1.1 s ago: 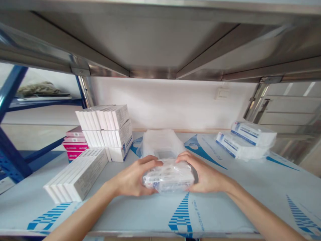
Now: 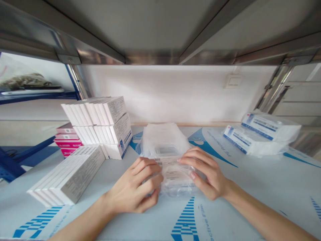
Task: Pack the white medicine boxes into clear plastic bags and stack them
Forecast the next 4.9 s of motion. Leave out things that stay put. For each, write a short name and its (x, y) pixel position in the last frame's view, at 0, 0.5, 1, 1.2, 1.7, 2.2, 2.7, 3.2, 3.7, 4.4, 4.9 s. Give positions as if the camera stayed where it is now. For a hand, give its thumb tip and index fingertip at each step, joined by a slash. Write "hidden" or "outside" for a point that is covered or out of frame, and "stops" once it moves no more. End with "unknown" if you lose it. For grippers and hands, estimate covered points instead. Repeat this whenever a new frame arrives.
clear plastic bag: (174, 177) (173, 178) (169, 178) (170, 177) (169, 178) (168, 179) (165, 181) (166, 179) (168, 179) stops
left hand: (157, 185)/(165, 180) (156, 184)/(165, 171) (152, 190)/(163, 167) (148, 186)/(151, 181) (145, 173)/(147, 173) (145, 179)/(135, 194) (137, 178)/(153, 165) (144, 186)/(161, 168) (152, 185)/(161, 167) (154, 191)/(162, 170) (157, 189)/(170, 167)
right hand: (193, 173)/(179, 164) (193, 172)/(187, 170) (193, 174)/(191, 170) (193, 170)/(191, 170) (202, 155)/(195, 157) (202, 153)/(196, 155) (194, 184)/(182, 172) (192, 184)/(186, 179) (196, 179)/(187, 174) (196, 177)/(198, 183) (196, 174)/(184, 169)

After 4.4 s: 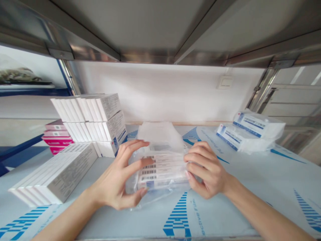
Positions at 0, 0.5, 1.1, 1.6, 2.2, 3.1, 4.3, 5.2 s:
bunch of white and blue medicine boxes: (163, 170) (163, 169) (167, 168) (165, 167) (170, 173) (193, 136) (43, 164) (46, 157)
clear plastic bag: (160, 173) (161, 174) (163, 179) (160, 181) (159, 190) (159, 179) (142, 190) (142, 190)
left hand: (146, 186)/(155, 165) (149, 185)/(163, 163) (149, 185)/(161, 157) (146, 177)/(154, 151) (142, 186)/(157, 154) (146, 182)/(150, 141) (44, 193)/(1, 159) (29, 180)/outside
right hand: (188, 172)/(190, 177) (188, 168)/(176, 164) (185, 178)/(174, 150) (179, 178)/(172, 147) (180, 188)/(169, 152) (204, 136)/(188, 128) outside/(15, 145) outside/(21, 138)

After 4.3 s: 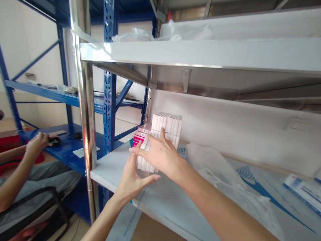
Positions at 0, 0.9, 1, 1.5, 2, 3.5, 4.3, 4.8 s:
bunch of white and blue medicine boxes: (148, 154) (147, 150) (147, 149) stops
clear plastic bag: (241, 204) (241, 204) (241, 204) (241, 204) (244, 201) (245, 210) (247, 212) (256, 198)
left hand: (157, 173)/(141, 145) (150, 162)/(139, 138) (150, 162)/(139, 139) (153, 161)/(149, 144) (219, 179)/(223, 181) (232, 180)/(232, 182) (234, 183)/(240, 183) (242, 205)/(238, 177)
right hand: (132, 150)/(146, 139) (141, 150)/(146, 136) (142, 150)/(146, 136) (187, 153)/(181, 144) (244, 169)/(243, 174) (241, 186)/(238, 191) (239, 187)/(236, 188) (265, 169)/(263, 179)

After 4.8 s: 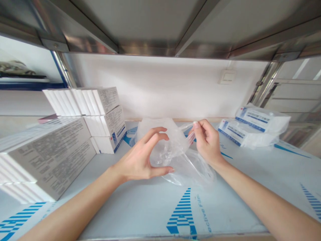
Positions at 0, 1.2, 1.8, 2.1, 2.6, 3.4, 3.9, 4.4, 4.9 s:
clear plastic bag: (182, 159) (179, 164) (180, 161) (179, 163) (178, 189) (191, 191) (160, 184) (165, 175) (161, 156)
left hand: (172, 171)/(168, 143) (154, 131)/(152, 135) (157, 142)/(148, 147) (156, 137)/(153, 147) (160, 146)/(164, 146) (161, 151)/(159, 162) (147, 126)/(153, 130) (148, 135)/(138, 143) (147, 129)/(139, 132)
right hand: (193, 124)/(193, 135) (201, 125)/(206, 134) (205, 122)/(209, 133) (205, 122)/(207, 118) (184, 147)/(181, 151) (188, 137)/(188, 142) (191, 158)/(190, 160) (209, 117)/(212, 134) (200, 132)/(199, 131)

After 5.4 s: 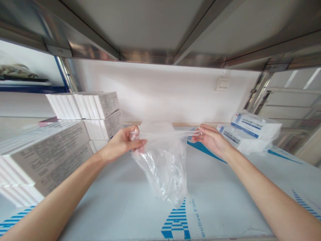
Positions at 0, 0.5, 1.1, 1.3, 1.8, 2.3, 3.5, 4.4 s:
clear plastic bag: (163, 162) (169, 157) (167, 153) (168, 153) (165, 148) (164, 145) (161, 141) (161, 136)
left hand: (148, 141)/(135, 139) (148, 138)/(147, 128) (150, 139)/(148, 135) (149, 137)/(150, 137) (151, 144)/(154, 137) (149, 141)/(150, 126) (153, 145)/(153, 128) (149, 139)/(147, 128)
right hand: (199, 129)/(199, 132) (195, 131)/(203, 130) (196, 130)/(200, 126) (195, 130)/(201, 126) (194, 133)/(188, 130) (201, 126)/(197, 125) (192, 129)/(198, 126) (178, 149)/(182, 152)

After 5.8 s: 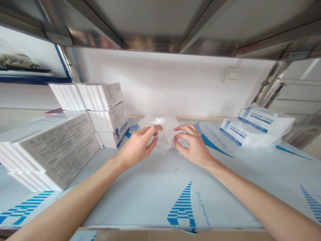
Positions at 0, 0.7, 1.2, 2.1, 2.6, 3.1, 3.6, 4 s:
clear plastic bag: (163, 133) (176, 127) (173, 124) (172, 126) (173, 124) (174, 127) (176, 123) (172, 114)
left hand: (156, 138)/(162, 131) (156, 139)/(155, 139) (149, 133)/(155, 133) (143, 130)/(149, 127) (144, 128)/(144, 128) (149, 132)/(148, 134) (153, 131)/(146, 133) (154, 113)/(149, 101)
right hand: (175, 141)/(175, 142) (206, 114)/(209, 112) (198, 123)/(199, 119) (207, 121)/(202, 117) (214, 118)/(208, 117) (213, 120)/(208, 120) (215, 117)/(211, 118) (206, 117)/(216, 101)

